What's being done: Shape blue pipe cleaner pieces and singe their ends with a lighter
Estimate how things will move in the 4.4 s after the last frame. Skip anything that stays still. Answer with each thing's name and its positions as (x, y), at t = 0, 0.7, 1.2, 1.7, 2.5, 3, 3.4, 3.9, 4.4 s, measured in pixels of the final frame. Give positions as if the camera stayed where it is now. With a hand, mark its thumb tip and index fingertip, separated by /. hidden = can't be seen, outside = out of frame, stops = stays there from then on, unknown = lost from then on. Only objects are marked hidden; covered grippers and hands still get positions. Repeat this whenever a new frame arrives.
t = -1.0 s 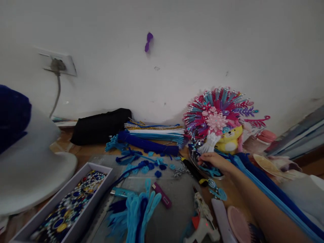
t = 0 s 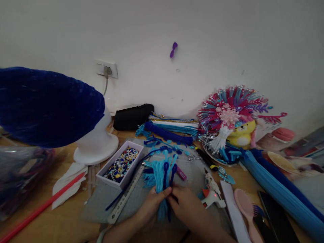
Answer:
fan-shaped blue pipe cleaner piece: (235, 155) (237, 153) (257, 150) (258, 172) (250, 182) stops
right hand: (167, 195)/(164, 198) (242, 158)/(234, 148) (258, 153)/(253, 156) (256, 177)/(259, 184) (236, 153)/(235, 148) (261, 169)/(260, 168) (248, 165)/(241, 157) (250, 160)/(249, 164) (245, 164)/(247, 171)

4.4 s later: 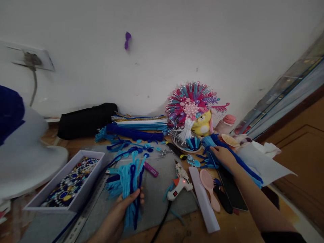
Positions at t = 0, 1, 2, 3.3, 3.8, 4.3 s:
right hand: (207, 148)/(209, 153) (195, 143)/(193, 140) (198, 140)/(198, 138) (204, 138)/(205, 141) (199, 140)/(196, 138) (200, 136)/(196, 135)

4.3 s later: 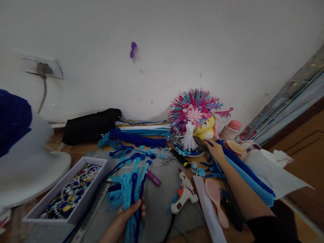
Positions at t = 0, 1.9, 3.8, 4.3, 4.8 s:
pink and blue beaded headdress: (195, 112) (195, 115) (213, 108) stops
yellow plush toy: (206, 129) (204, 136) (205, 130) (207, 131) (207, 131)
right hand: (205, 142)/(200, 141) (203, 126)/(206, 119) (210, 126)/(223, 121) (217, 135)/(224, 126) unknown

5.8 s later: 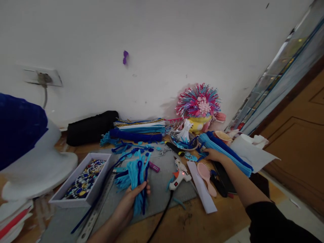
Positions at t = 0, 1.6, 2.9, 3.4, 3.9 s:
bunch of light and dark blue looped pipe cleaners: (138, 181) (136, 180) (135, 178) (133, 178) (132, 176)
dark blue looped pipe cleaner: (146, 177) (144, 176) (143, 174) (141, 172) (140, 172)
fan-shaped blue pipe cleaner piece: (201, 151) (189, 144) hidden hidden hidden
round metal plate: (184, 142) (185, 143) (185, 142) (177, 137) (176, 137)
left hand: (148, 183)/(148, 182) (148, 180)/(146, 180) (144, 180)/(145, 179) (140, 180)/(143, 178) (140, 179)/(143, 177)
right hand: (205, 160)/(200, 155) (192, 151)/(191, 150) (199, 142)/(200, 144) (185, 144)/(184, 144) (191, 163)/(192, 159)

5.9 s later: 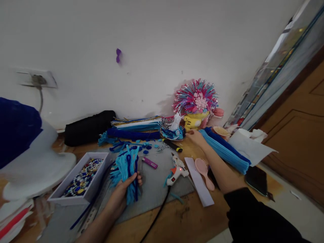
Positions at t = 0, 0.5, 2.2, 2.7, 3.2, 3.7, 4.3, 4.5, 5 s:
black smartphone: (257, 180) (257, 180) (200, 147) stops
right hand: (186, 134)/(187, 133) (212, 165)/(222, 161) (194, 146)/(199, 140) (204, 148)/(201, 149) (206, 145)/(200, 146) (202, 141)/(197, 145) stops

